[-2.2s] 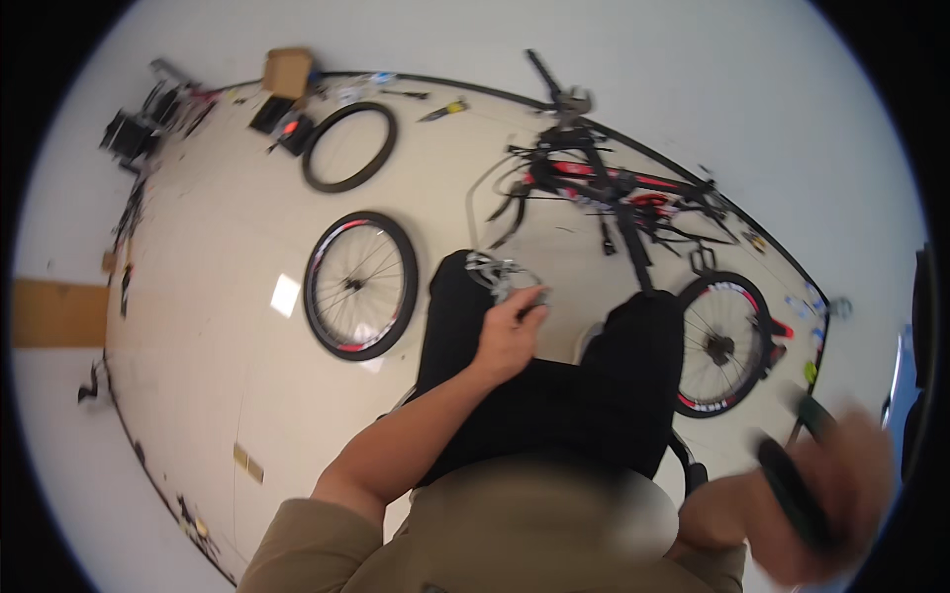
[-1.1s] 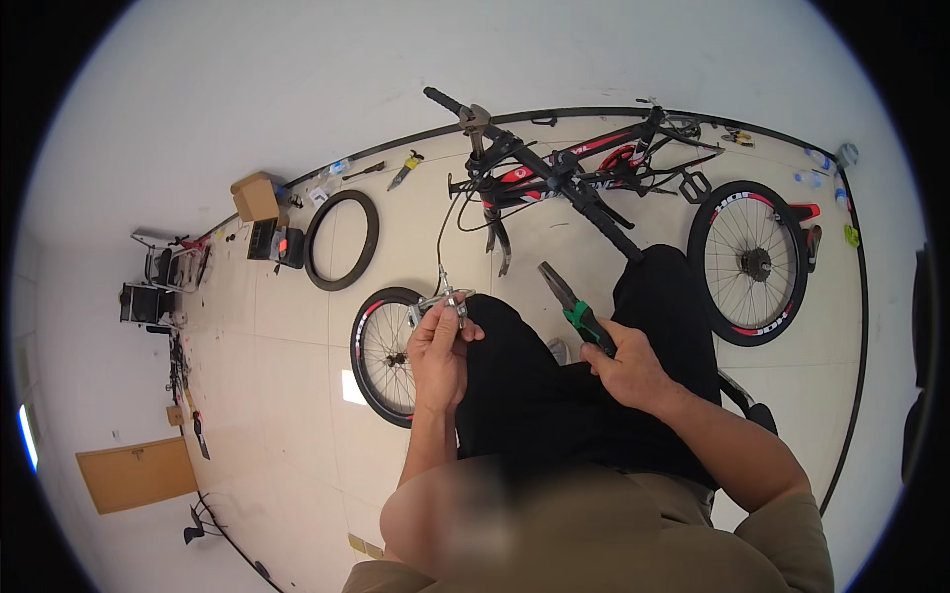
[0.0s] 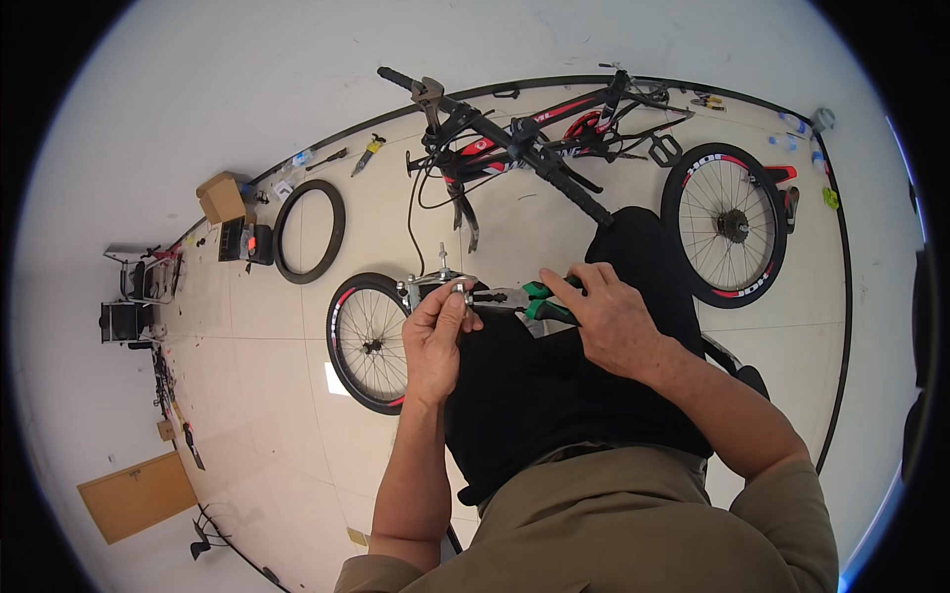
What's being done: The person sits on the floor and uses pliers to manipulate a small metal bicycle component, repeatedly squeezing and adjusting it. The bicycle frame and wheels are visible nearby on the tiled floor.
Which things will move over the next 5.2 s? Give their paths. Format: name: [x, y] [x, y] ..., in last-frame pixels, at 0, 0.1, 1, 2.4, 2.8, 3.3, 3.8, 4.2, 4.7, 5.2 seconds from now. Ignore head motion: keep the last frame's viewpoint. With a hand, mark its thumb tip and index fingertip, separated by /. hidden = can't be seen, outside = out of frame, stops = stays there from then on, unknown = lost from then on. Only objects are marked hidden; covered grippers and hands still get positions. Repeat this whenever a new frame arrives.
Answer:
right hand: [587, 313]/[552, 272] [587, 314]/[553, 271] [588, 315]/[552, 277] [588, 340]/[551, 320] [598, 324]/[562, 283] [596, 310]/[557, 267] [598, 298]/[554, 258] [595, 294]/[554, 262] [594, 301]/[555, 264] [591, 322]/[556, 281]

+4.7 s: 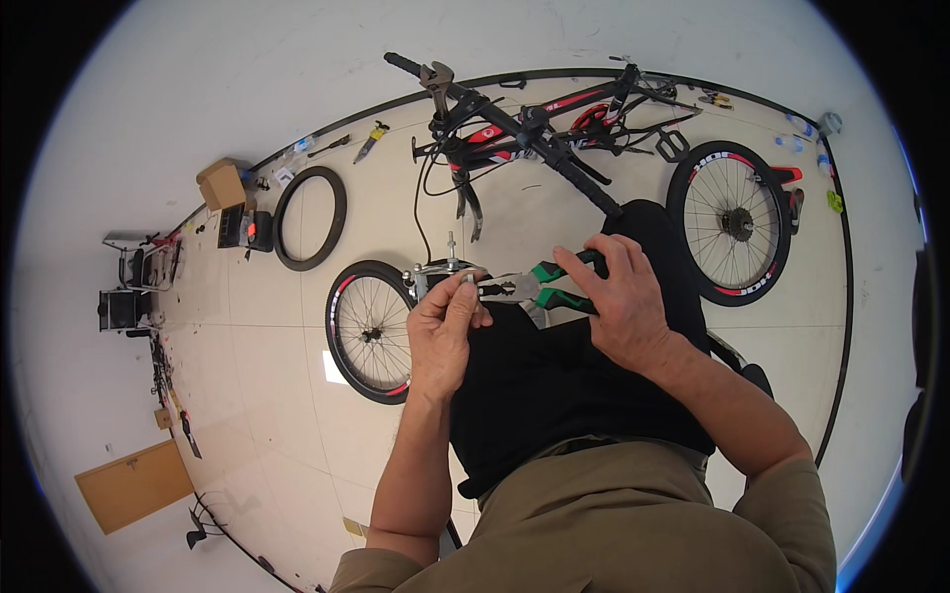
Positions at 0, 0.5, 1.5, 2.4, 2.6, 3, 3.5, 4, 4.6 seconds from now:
right hand: [602, 293]/[564, 254] [597, 314]/[563, 272] [603, 304]/[566, 264] [603, 307]/[565, 263] [602, 302]/[565, 253] [601, 301]/[564, 258] [600, 325]/[564, 292] [608, 303]/[570, 258] [602, 290]/[567, 249]

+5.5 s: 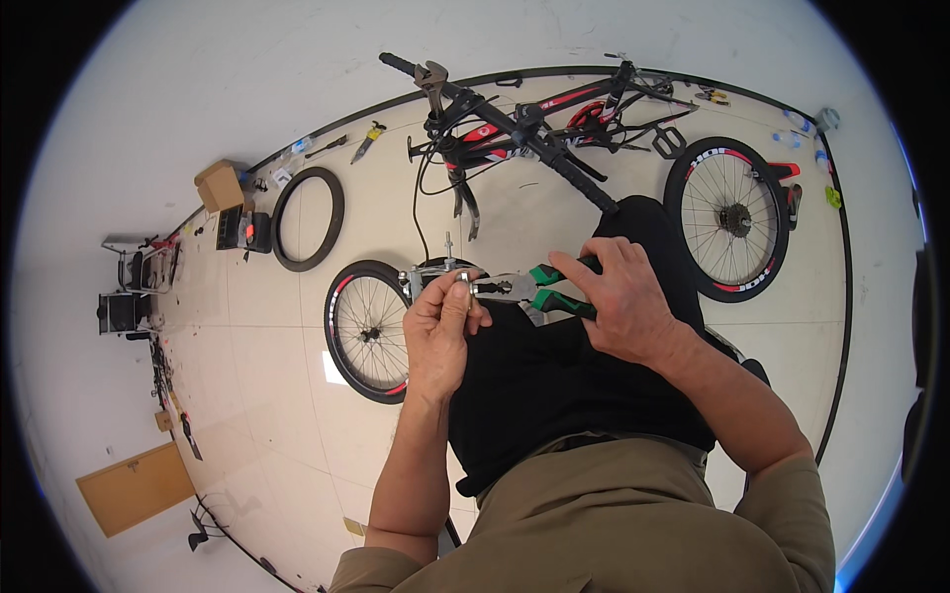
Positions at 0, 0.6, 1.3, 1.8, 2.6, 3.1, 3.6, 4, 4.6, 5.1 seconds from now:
green and black handled pliers: [536, 289] [539, 289] [570, 265] [560, 263] [543, 293] [548, 303] [548, 306] [548, 308] [544, 314] [543, 314]
silver bicycle brake caliper: [441, 273] [440, 270] [426, 262] [420, 266] [431, 263] [436, 266] [438, 269] [438, 265] stops
left hand: [462, 281]/[478, 275] [466, 281]/[478, 270] [475, 287]/[467, 260] [458, 286]/[449, 257] [479, 296]/[469, 263] [485, 297]/[480, 267] [477, 298]/[482, 264] [469, 294]/[481, 256] [461, 293]/[483, 265] [461, 292]/[483, 265]
right hand: [592, 303]/[558, 259] [593, 311]/[559, 269] [594, 317]/[561, 289] [584, 314]/[554, 271] [603, 325]/[550, 276] [608, 327]/[551, 282] [603, 335]/[549, 293] [601, 337]/[547, 292] [592, 344]/[539, 302] [590, 351]/[543, 310]

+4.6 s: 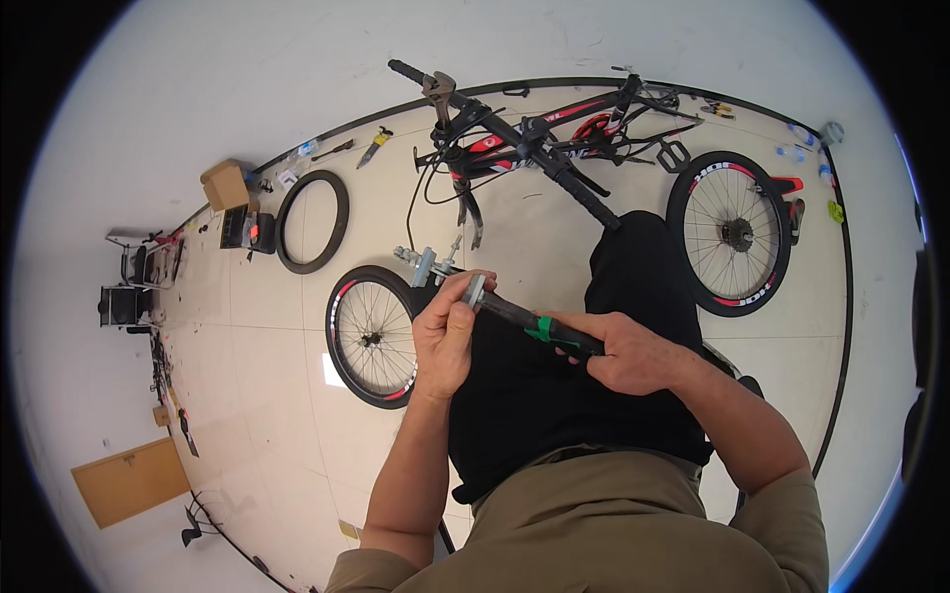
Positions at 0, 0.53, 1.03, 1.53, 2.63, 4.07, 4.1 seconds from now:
green and black handled pliers: [543, 328] [542, 327] [540, 331] [547, 312] [540, 324] [533, 343] [533, 344]
silver bicycle brake caliper: [439, 271] [440, 272] [438, 270] [441, 268] [442, 267] [429, 297] [430, 297]
left hand: [461, 305]/[484, 277] [461, 304]/[485, 277] [466, 309]/[481, 270] [478, 301]/[481, 270] [463, 298]/[484, 275] [454, 296]/[497, 295] [454, 299]/[495, 296]
right hand: [590, 358]/[538, 316] [587, 365]/[543, 323] [585, 376]/[550, 355] [590, 342]/[565, 294] [585, 365]/[548, 329] [581, 373]/[549, 336] [581, 374]/[549, 336]

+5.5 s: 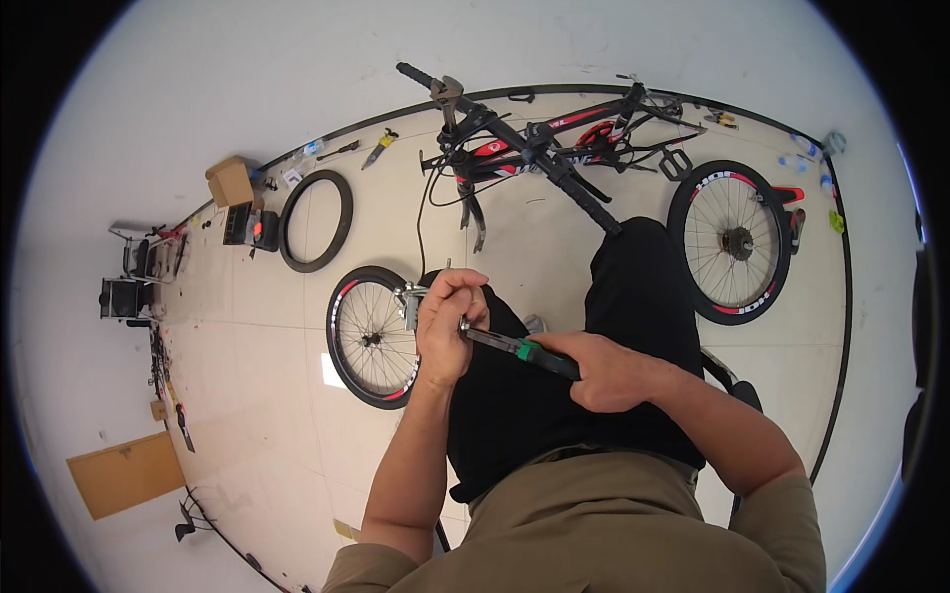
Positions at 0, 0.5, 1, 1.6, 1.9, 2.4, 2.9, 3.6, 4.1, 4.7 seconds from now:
green and black handled pliers: [525, 350] [531, 329] [522, 335] stops
left hand: [465, 290]/[483, 281] [447, 287]/[456, 281] [459, 287]/[473, 279] [464, 288]/[477, 279] [464, 288]/[476, 279] [456, 287]/[470, 275] [459, 294]/[462, 269] [461, 292]/[469, 274] stops
right hand: [579, 382]/[534, 344] [575, 375]/[561, 342] [565, 373]/[562, 356] [565, 373]/[561, 352] [567, 370]/[563, 349] [565, 360]/[554, 332] [577, 365]/[562, 345] stops

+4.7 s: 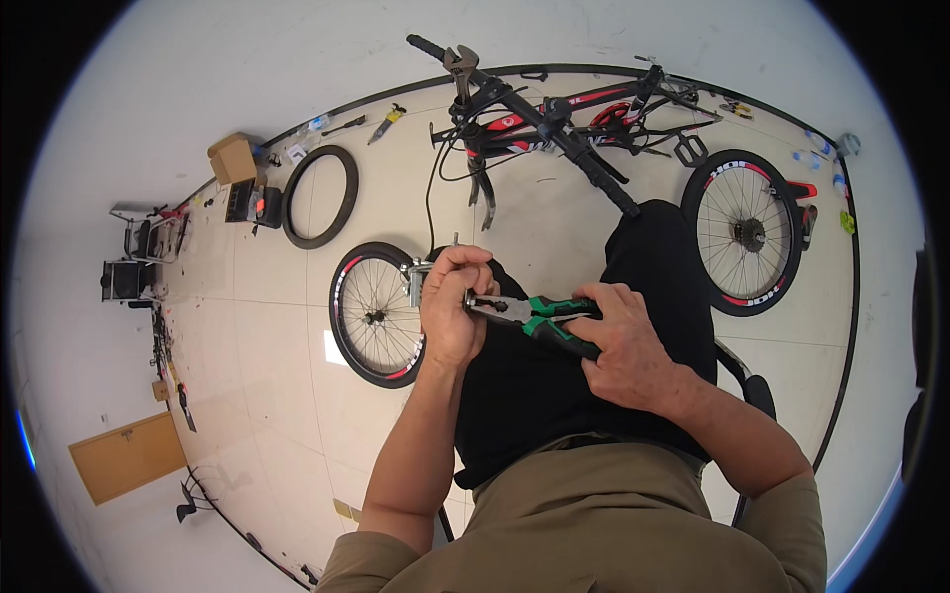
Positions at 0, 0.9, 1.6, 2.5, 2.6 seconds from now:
green and black handled pliers: [536, 314] [537, 312] [535, 312] [559, 297] [564, 294]
silver bicycle brake caliper: [433, 277] [434, 277] [434, 281] [450, 278] [457, 277]
left hand: [472, 269]/[485, 256] [474, 268]/[488, 259] [473, 272]/[476, 264] [473, 266]/[478, 233] [481, 273]/[478, 241]
right hand: [591, 353]/[573, 330] [596, 348]/[573, 323] [595, 338]/[581, 328] [617, 322]/[595, 306] [624, 319]/[602, 304]

